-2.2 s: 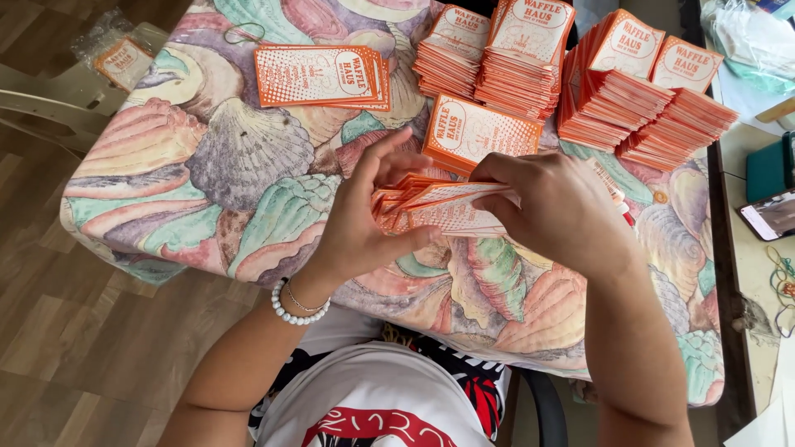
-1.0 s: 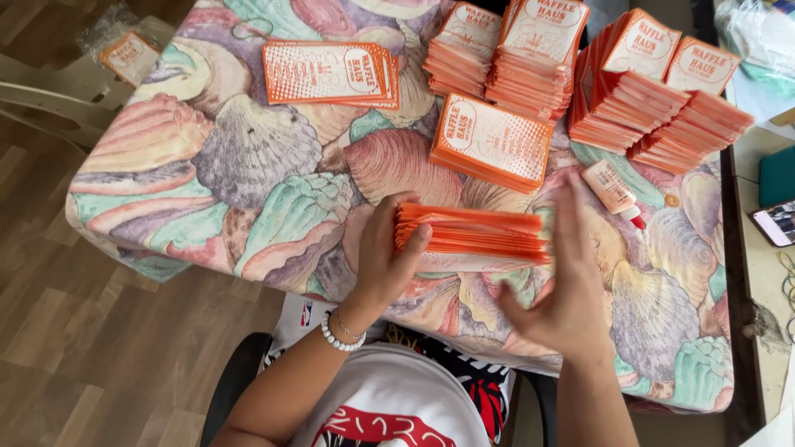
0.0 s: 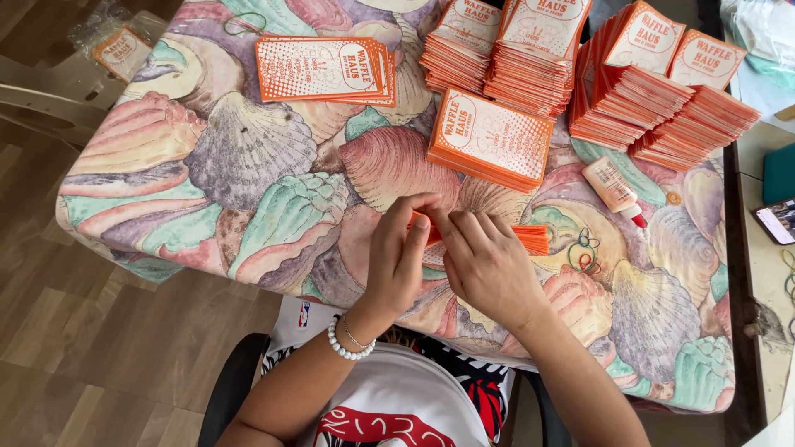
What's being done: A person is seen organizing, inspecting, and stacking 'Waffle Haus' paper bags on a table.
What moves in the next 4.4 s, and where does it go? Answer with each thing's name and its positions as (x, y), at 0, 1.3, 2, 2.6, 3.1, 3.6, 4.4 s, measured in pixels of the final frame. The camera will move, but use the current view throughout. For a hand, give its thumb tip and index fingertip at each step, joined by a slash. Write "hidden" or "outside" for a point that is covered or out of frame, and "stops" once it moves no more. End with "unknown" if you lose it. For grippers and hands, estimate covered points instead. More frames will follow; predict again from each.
stack of orange Waffle Haus paper bags: (478, 240) (474, 242) (469, 248) (468, 243) (466, 244) (461, 246) (459, 244)
left hand: (422, 218)/(444, 199) (413, 225)/(427, 206) (395, 204)/(422, 212) (414, 280)/(442, 218) (409, 277)/(439, 223) (412, 279)/(436, 227) (457, 263)/(452, 205)
right hand: (451, 246)/(435, 216) (493, 278)/(536, 205) (502, 267)/(536, 219) (486, 251)/(543, 202) (475, 291)/(457, 193) (454, 240)/(446, 199) (440, 251)/(440, 207)

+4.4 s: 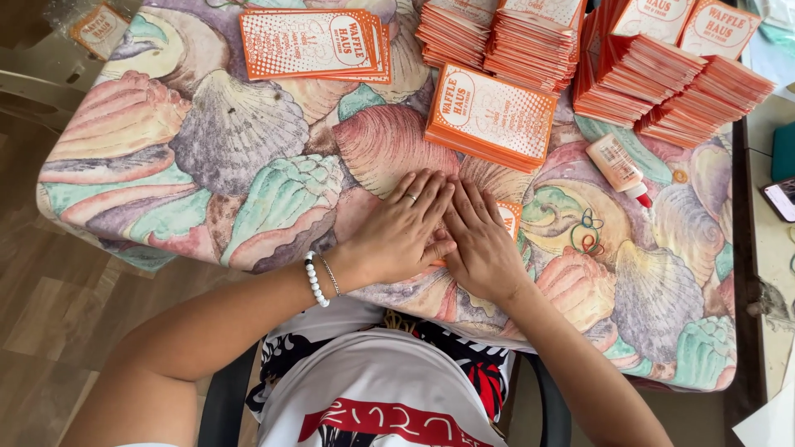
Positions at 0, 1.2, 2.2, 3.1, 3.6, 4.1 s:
left hand: (458, 248)/(453, 188) (414, 269)/(438, 217) (425, 214)/(422, 153) (395, 256)/(388, 218) (390, 244)/(382, 208) (389, 249)/(384, 213)
right hand: (440, 236)/(440, 190) (479, 292)/(489, 166) (457, 281)/(467, 177) (465, 269)/(478, 172) (456, 268)/(464, 181) (457, 260)/(467, 180)

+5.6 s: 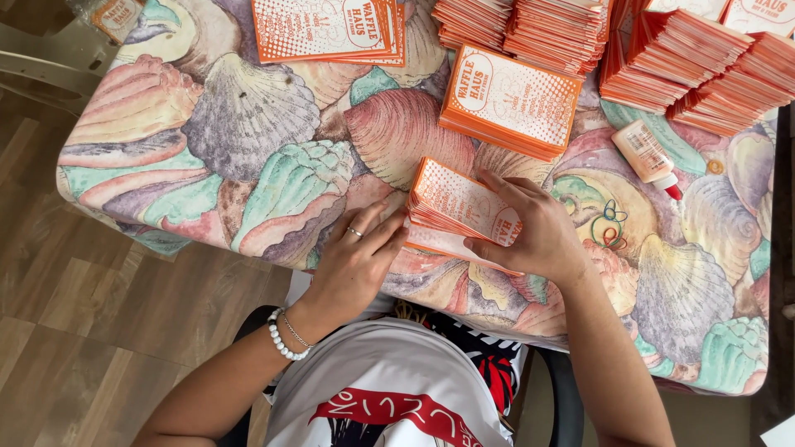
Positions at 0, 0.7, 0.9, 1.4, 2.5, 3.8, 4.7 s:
left hand: (397, 245)/(406, 231) (376, 254)/(396, 242) (424, 268)/(407, 221) (426, 256)/(464, 177) (408, 238)/(444, 178) (407, 250)/(434, 191) (477, 240)/(457, 173)
right hand: (469, 250)/(483, 169) (463, 266)/(469, 176) (461, 264)/(463, 172) (505, 283)/(524, 155) (517, 275)/(552, 174) (453, 220)/(445, 172) (453, 219)/(448, 179)

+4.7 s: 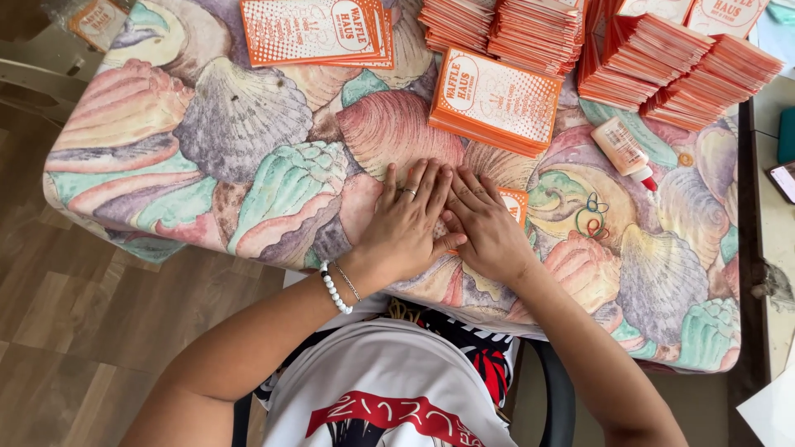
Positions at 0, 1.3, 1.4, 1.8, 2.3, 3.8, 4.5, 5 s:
stack of orange Waffle Haus paper bags: (465, 216) (462, 193) (465, 194) (481, 210) (486, 210) (471, 219) (476, 228) (481, 238)
left hand: (469, 235)/(447, 172) (448, 227)/(413, 129) (405, 171)/(409, 123) (423, 169)/(444, 185) (421, 177)/(440, 196) (440, 232)/(424, 182) (422, 230)/(418, 215) (436, 240)/(441, 216)
right hand: (445, 216)/(439, 179) (495, 195)/(498, 180) (493, 195)/(501, 186) (481, 213)/(530, 143) (523, 212)/(536, 200) (490, 214)/(475, 187) (434, 216)/(432, 216) (447, 224)/(441, 236)

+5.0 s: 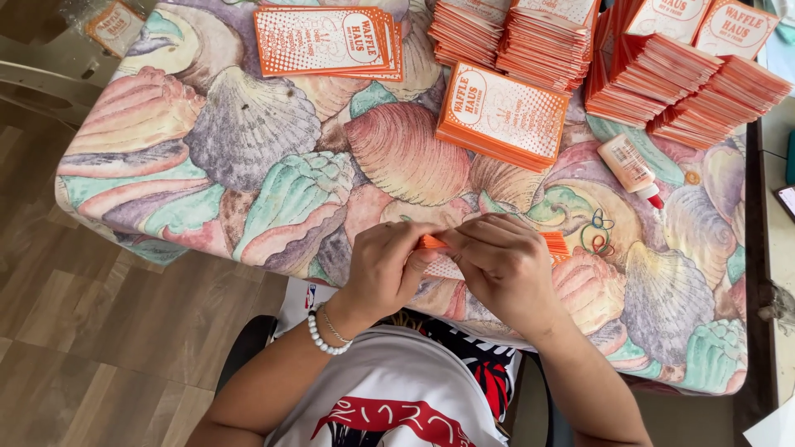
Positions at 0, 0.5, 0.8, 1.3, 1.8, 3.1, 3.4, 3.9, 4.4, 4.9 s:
stack of orange Waffle Haus paper bags: (482, 252) (450, 263) (455, 250) (503, 182) (517, 98) (512, 103) (512, 105) (512, 106) (518, 110) (511, 108)
left hand: (436, 253)/(442, 229) (387, 211)/(395, 222) (378, 201)/(387, 239) (445, 186)/(436, 178) (436, 85)/(445, 85) (488, 154)/(445, 40) (436, 129)/(451, 48) (438, 104)/(452, 37) (441, 115)/(463, 39) (436, 114)/(456, 35)
right hand: (448, 238)/(442, 249) (509, 262)/(509, 221) (501, 250)/(494, 229) (549, 183)/(547, 166) (571, 115)/(577, 132) (545, 123)/(599, 99) (520, 175)/(600, 103) (525, 168)/(598, 93) (527, 169)/(606, 87) (531, 171)/(605, 91)

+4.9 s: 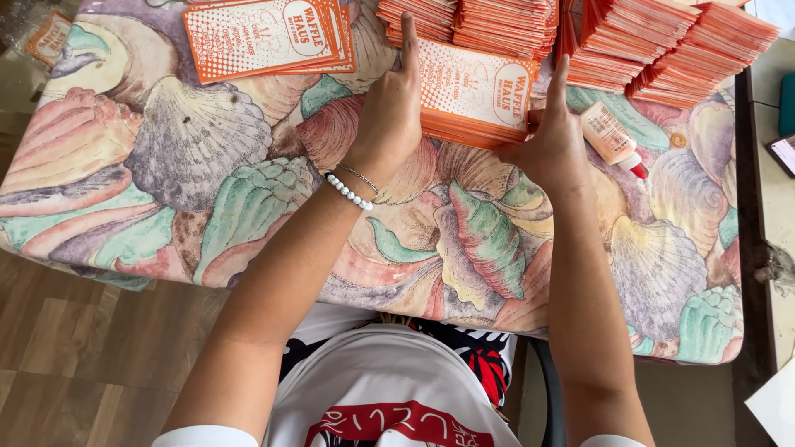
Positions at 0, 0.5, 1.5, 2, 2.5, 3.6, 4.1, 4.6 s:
Waffle Haus paper bag sheet: (263, 38) (263, 38) (268, 63) (260, 49) (355, 189) (426, 258) (422, 228) (312, 183)
Waffle Haus paper bag sheet: hidden hidden hidden hidden (376, 188) (452, 250) (462, 234) (430, 255)
left hand: (396, 103)/(404, 15) (396, 113)/(401, 18) (278, 111)/(263, 27) (264, 77)/(283, 56) (335, 183)/(352, 146) (377, 231)/(379, 198) (343, 209)/(352, 224) (253, 170)/(266, 178)
right hand: (504, 154)/(575, 59) (504, 152)/(572, 63) (524, 150)/(570, 69) (527, 145)/(563, 74) (430, 212)/(445, 157) (498, 231)/(500, 225) (514, 223)/(518, 220) (526, 241)/(486, 220)

